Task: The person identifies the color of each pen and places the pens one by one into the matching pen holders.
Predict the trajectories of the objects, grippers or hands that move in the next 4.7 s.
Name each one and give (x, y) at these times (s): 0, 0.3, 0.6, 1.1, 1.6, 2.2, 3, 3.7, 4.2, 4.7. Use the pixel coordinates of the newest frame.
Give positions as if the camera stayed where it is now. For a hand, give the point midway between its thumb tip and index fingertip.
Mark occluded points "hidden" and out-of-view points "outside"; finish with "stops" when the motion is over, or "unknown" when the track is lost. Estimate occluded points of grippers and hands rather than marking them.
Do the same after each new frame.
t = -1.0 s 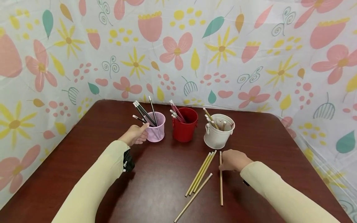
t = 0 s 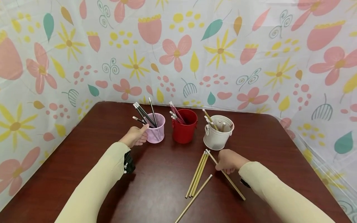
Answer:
gold pencil with white eraser: (225, 175) (221, 165) (226, 153) (234, 135) (240, 110) (244, 107) (231, 120) (228, 128) hidden hidden
right hand: (228, 168) (225, 158) (230, 149) (237, 132) (244, 111) (249, 107) (237, 117) (235, 127) (238, 134) (219, 180)

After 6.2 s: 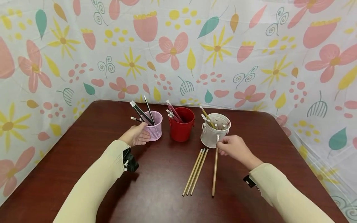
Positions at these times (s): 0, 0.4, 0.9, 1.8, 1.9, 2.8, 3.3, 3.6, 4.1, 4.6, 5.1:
gold pencil with white eraser: (215, 166) (226, 134) (251, 107) (252, 85) (253, 84) (234, 102) (226, 118) (223, 124) (221, 125) (222, 126) (225, 127)
right hand: (224, 147) (240, 130) (269, 97) (266, 77) (267, 76) (248, 96) (239, 113) (234, 119) (230, 122) (231, 126) (237, 126)

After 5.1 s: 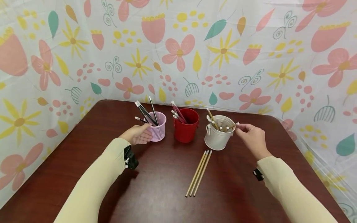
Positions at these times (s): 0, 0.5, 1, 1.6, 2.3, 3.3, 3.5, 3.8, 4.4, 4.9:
gold pencil with white eraser: (203, 173) (203, 173) (203, 173) (203, 173) (208, 165) (209, 140) (212, 134) (214, 128) (223, 108) (240, 94)
right hand: (242, 129) (230, 148) (216, 163) (214, 164) (209, 157) (213, 133) (215, 127) (217, 121) (228, 102) (247, 90)

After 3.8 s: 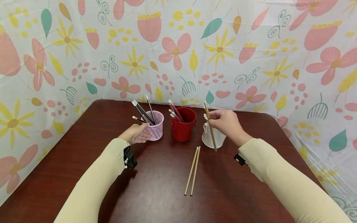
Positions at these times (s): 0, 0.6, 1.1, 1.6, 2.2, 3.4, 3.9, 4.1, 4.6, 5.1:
gold pencil with white eraser: (211, 126) (220, 106) (236, 92) (254, 90) (237, 110) (230, 122) stops
right hand: (214, 120) (225, 100) (243, 88) (262, 87) (247, 105) (237, 120) (239, 122) (239, 132) (214, 156) (205, 160)

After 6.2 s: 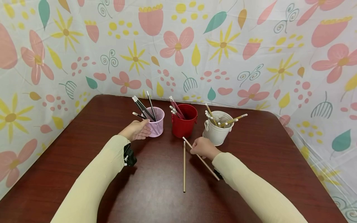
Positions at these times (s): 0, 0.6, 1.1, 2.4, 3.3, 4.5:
gold pencil with white eraser: (201, 159) (209, 146) (211, 130) (236, 99) (235, 102) (235, 115)
right hand: (200, 153) (208, 139) (212, 122) (243, 92) (242, 95) (246, 111)

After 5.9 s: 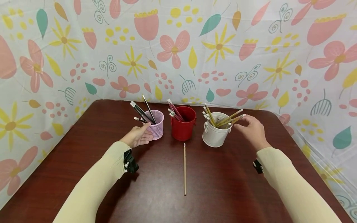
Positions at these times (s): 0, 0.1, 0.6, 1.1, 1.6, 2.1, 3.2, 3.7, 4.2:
gold pencil with white eraser: (185, 169) (185, 169) (185, 169) (185, 169) (185, 169) (193, 165) (226, 111) (238, 98) (244, 93)
right hand: (242, 123) (244, 124) (238, 133) (204, 148) (190, 161) (194, 161) (232, 111) (242, 97) (250, 91)

